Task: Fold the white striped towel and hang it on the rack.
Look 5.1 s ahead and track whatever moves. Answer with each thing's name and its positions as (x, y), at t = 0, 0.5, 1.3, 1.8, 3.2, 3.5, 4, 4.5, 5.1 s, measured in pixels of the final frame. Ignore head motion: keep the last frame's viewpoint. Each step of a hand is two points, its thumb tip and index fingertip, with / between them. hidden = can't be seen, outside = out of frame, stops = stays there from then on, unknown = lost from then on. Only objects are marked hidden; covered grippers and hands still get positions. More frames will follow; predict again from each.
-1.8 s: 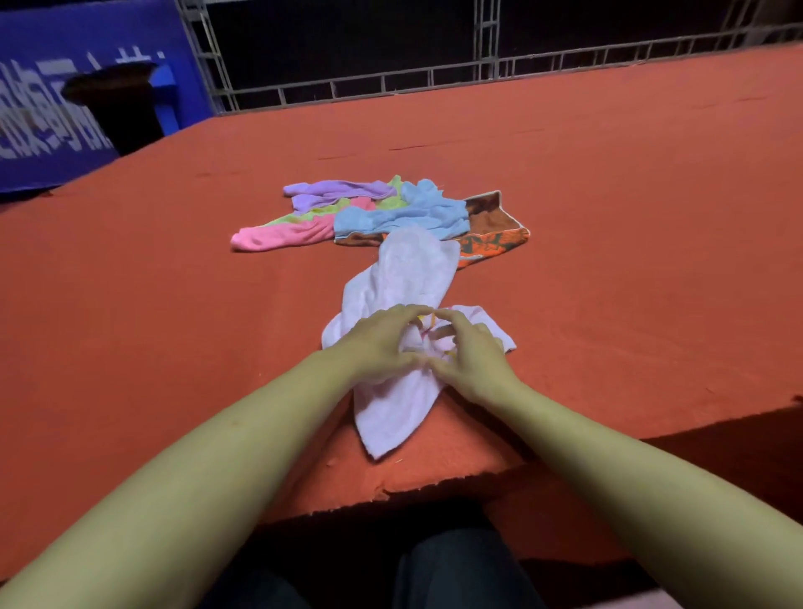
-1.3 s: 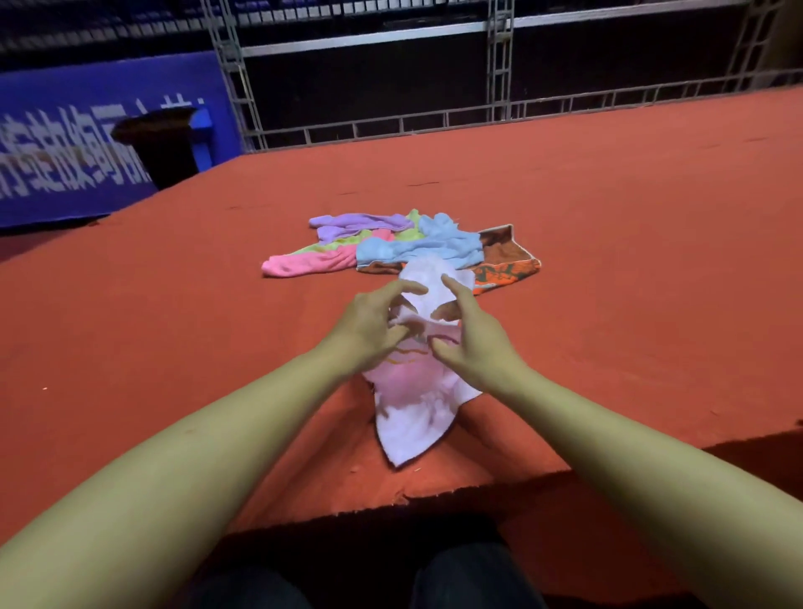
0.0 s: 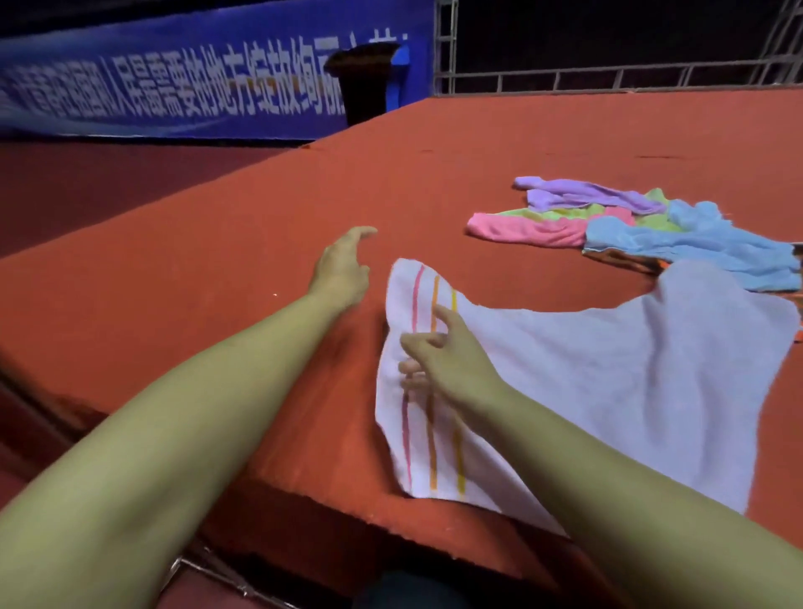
white striped towel: (602, 389) (593, 383) (554, 440) (509, 315) (514, 351) (527, 350) (535, 351) (544, 355) (597, 366)
left hand: (360, 271)/(372, 238) (405, 420)/(373, 381) (356, 432)/(340, 370) (293, 408)/(279, 375) (682, 348)/(675, 340) (671, 320)/(663, 315) (694, 343)/(692, 328) (713, 387)/(721, 362) outside
right hand: (410, 341)/(431, 300) (434, 311)/(429, 290) (401, 269)/(402, 252) (353, 288)/(356, 264) (785, 339)/outside outside outside outside outside

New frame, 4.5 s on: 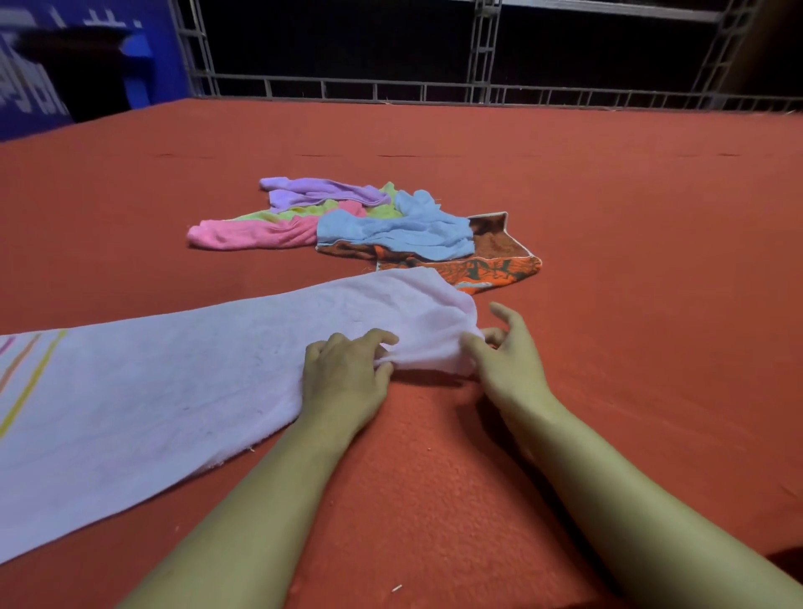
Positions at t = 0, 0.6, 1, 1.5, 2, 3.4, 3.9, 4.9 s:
white striped towel: (226, 377) (249, 376) (275, 331) (372, 438) (351, 361) (389, 402) (392, 369) (365, 355)
left hand: (391, 359)/(395, 333) (442, 327)/(444, 318) (442, 284)/(442, 277) (471, 252)/(469, 238) (555, 283)/(557, 272) (156, 464)/(164, 423) (140, 323)/(145, 307) (117, 320)/(116, 304)
right hand: (466, 336)/(487, 303) (535, 428)/(550, 372) (543, 433)/(556, 371) (593, 440)/(613, 387) (717, 459)/(742, 411) (279, 454)/(291, 391) (245, 364)/(256, 327) (205, 340)/(226, 316)

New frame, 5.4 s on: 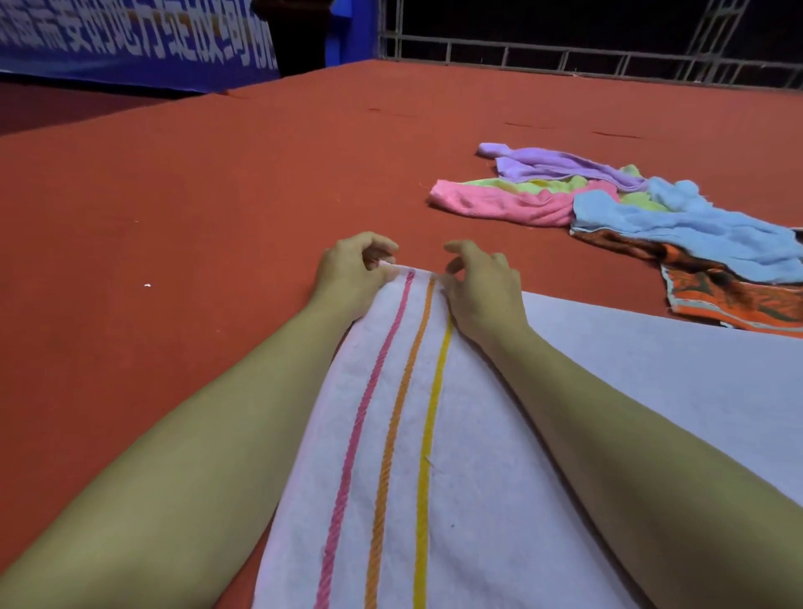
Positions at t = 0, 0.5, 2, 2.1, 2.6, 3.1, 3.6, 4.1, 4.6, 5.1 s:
white striped towel: (690, 402) (715, 389) outside outside outside (722, 481) (712, 475) outside outside outside
left hand: (392, 269)/(396, 249) (373, 255)/(378, 234) outside/(297, 589) outside/(298, 590) outside outside outside outside outside outside
right hand: (452, 276)/(447, 247) (448, 271)/(451, 238) outside/(412, 572) outside/(417, 570) outside outside outside outside outside outside

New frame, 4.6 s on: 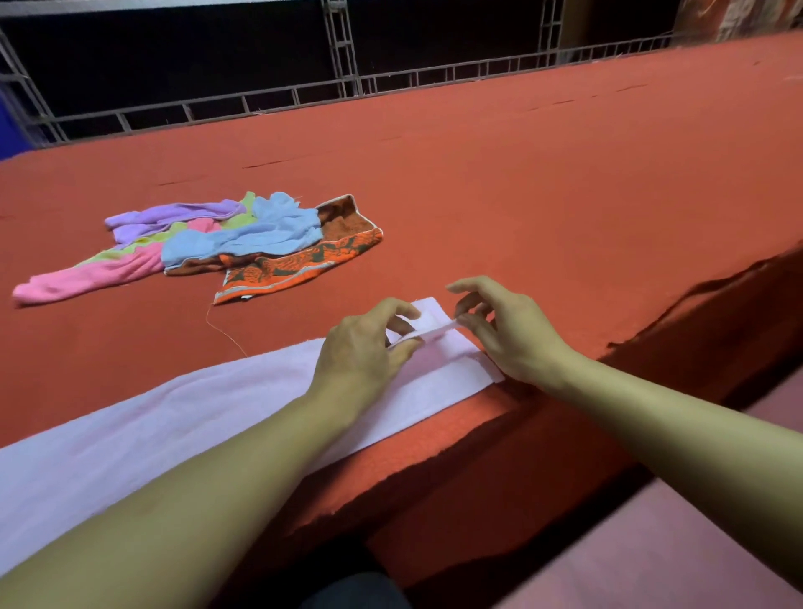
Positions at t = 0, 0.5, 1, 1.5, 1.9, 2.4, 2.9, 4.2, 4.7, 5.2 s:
white striped towel: (213, 421) (229, 434) (309, 436) (300, 430) (301, 428) (304, 419) (305, 435) (192, 450) (192, 454) (182, 452)
left hand: (418, 343)/(417, 317) (457, 363)/(457, 356) (429, 325)/(433, 311) (418, 279)/(422, 278) (431, 319)/(429, 296) (419, 272)/(419, 263) (415, 277)/(416, 264) (73, 526)/(92, 499) (87, 561)/(121, 525) (77, 576)/(111, 528)
right hand: (464, 316)/(448, 291) (498, 361)/(484, 332) (481, 363)/(482, 336) (484, 359)/(483, 317) (483, 363)/(480, 321) (482, 343)/(491, 302) (486, 343)/(489, 318) (247, 446)/(213, 428) (240, 496)/(214, 479) (198, 501)/(169, 480)

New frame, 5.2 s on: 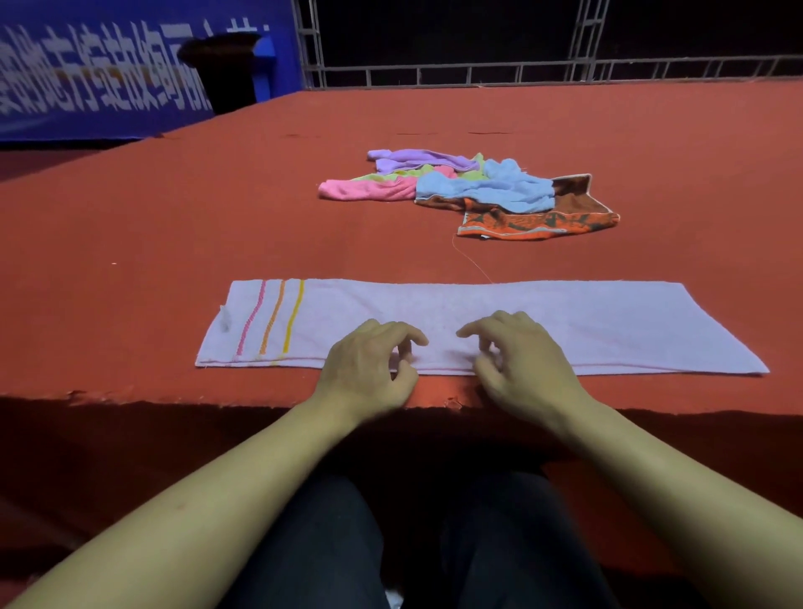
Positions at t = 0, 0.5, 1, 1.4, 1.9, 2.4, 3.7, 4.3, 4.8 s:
left hand: (402, 364)/(422, 346) (326, 367)/(342, 355) (484, 348)/(506, 334) (561, 358)/(567, 348) (568, 365)/(577, 357) (516, 318)/(505, 291) (293, 309)/(278, 285) (237, 279)/(246, 273) (246, 285)/(250, 277)
right hand: (485, 355)/(461, 334) (411, 350)/(398, 336) (554, 340)/(537, 323) (617, 363)/(602, 340) (623, 370)/(600, 349) (538, 312)/(534, 287) (304, 315)/(306, 288) (319, 279)/(320, 267) (332, 281)/(327, 267)

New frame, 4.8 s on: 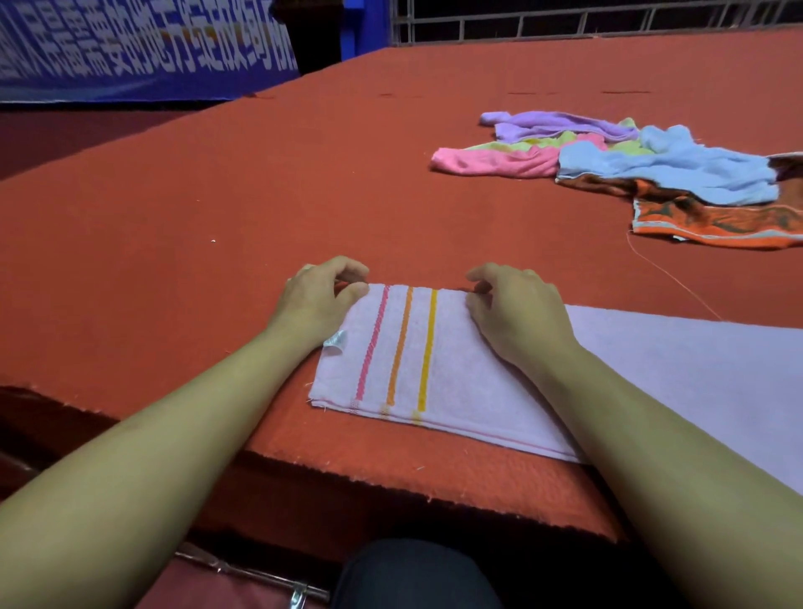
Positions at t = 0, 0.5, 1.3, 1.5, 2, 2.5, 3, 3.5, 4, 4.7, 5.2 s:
white striped towel: (709, 389) (734, 371) (790, 446) (796, 456) (771, 429) (684, 369) (731, 372) (801, 438) outside (759, 434) (776, 453)
left hand: (362, 284)/(367, 274) (345, 280)/(349, 248) (315, 407)/(331, 369) (340, 390)/(357, 350) (784, 384)/(801, 336) outside outside outside outside (661, 415)/(676, 387) (688, 460)/(706, 423)
right hand: (477, 292)/(469, 269) (483, 285)/(476, 250) (483, 442)/(451, 390) (492, 424)/(468, 377) outside outside outside outside outside outside outside

